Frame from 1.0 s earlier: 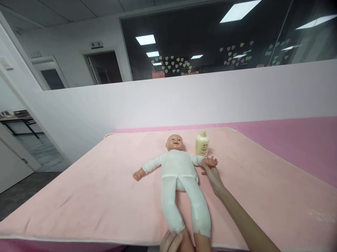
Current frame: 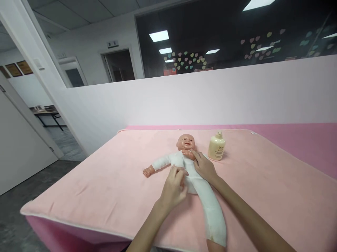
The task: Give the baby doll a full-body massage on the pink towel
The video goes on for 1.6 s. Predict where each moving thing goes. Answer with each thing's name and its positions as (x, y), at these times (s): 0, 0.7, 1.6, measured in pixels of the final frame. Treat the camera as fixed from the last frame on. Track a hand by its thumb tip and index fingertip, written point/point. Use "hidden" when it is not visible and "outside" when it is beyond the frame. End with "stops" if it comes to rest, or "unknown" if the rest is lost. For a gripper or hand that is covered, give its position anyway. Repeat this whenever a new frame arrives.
left hand: (181, 186)/(188, 177) (183, 169)/(185, 162) (184, 243)/(176, 226)
right hand: (196, 160)/(191, 149) (194, 162)/(187, 151) (224, 162)/(232, 160)

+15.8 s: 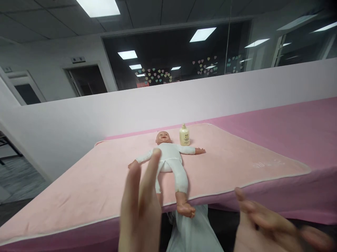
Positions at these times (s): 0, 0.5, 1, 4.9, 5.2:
baby doll in white bodysuit: (170, 156) (166, 160) (163, 158) (165, 159) (167, 159)

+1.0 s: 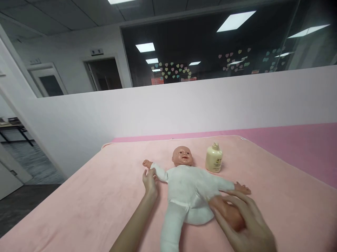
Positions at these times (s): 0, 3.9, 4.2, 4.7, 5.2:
left hand: (155, 169)/(151, 168) (167, 178)/(168, 166) (157, 171)/(149, 163) (168, 180)/(171, 168) (162, 175)/(156, 163)
right hand: (216, 210)/(221, 201) (210, 206)/(210, 197) unknown

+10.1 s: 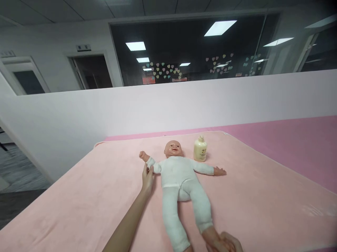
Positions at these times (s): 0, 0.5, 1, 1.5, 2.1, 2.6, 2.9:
left hand: (154, 166)/(153, 160) (162, 174)/(164, 165) (156, 168)/(154, 165) (159, 170)/(152, 162) (149, 168)/(148, 166) (141, 167)/(142, 168) (140, 167)/(139, 167)

